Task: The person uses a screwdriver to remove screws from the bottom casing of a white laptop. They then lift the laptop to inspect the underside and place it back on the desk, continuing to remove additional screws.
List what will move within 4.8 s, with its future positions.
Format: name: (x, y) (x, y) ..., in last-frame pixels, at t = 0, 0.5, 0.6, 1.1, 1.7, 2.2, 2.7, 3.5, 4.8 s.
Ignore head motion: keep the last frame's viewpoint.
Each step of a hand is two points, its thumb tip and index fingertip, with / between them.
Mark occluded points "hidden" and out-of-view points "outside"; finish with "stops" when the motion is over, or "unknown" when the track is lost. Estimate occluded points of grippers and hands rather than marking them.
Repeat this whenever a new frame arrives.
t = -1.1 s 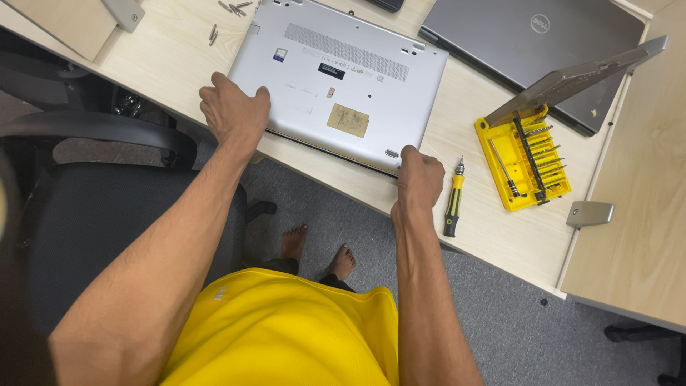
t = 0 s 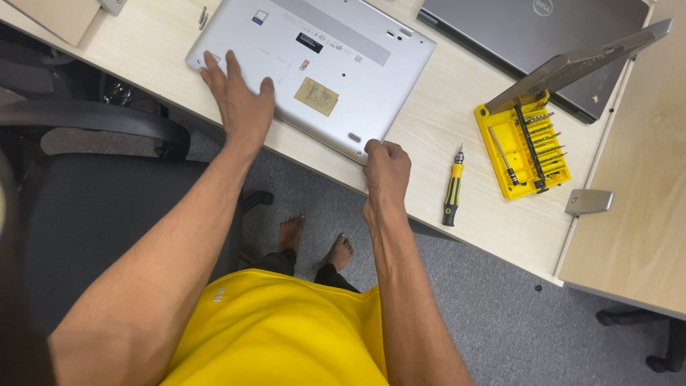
yellow and black screwdriver: (453, 188) (457, 175) (459, 176) (383, 67) (341, 36) stops
left hand: (268, 83)/(227, 53) (380, 145)/(377, 110) (383, 146)/(381, 112) (293, 97)/(297, 80) (284, 81)/(285, 64) stops
right hand: (370, 148)/(372, 148) (445, 172)/(479, 173) (445, 175)/(467, 174) (376, 87)/(366, 71) (332, 39)/(330, 38) (334, 37)/(333, 35) (329, 35)/(330, 33) (329, 38)/(330, 35) (333, 46)/(332, 27)

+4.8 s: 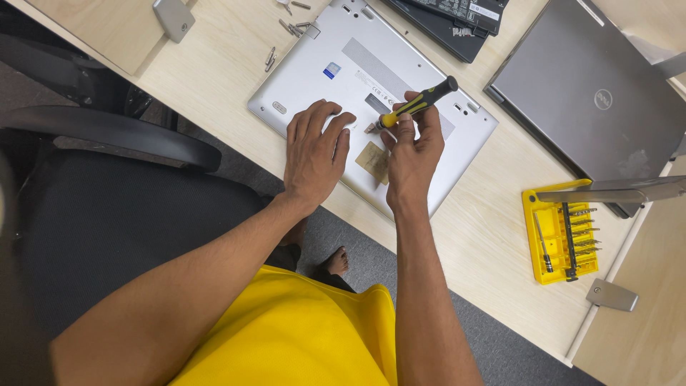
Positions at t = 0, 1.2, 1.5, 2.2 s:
yellow and black screwdriver: (413, 106) (432, 128) (417, 114) (405, 107)
left hand: (346, 135)/(349, 118) (369, 136)/(367, 128) (352, 136)/(354, 127) (348, 140)/(351, 131)
right hand: (403, 115)/(406, 95) (428, 132)/(429, 116) (409, 119)/(410, 104) (397, 115)/(399, 98)

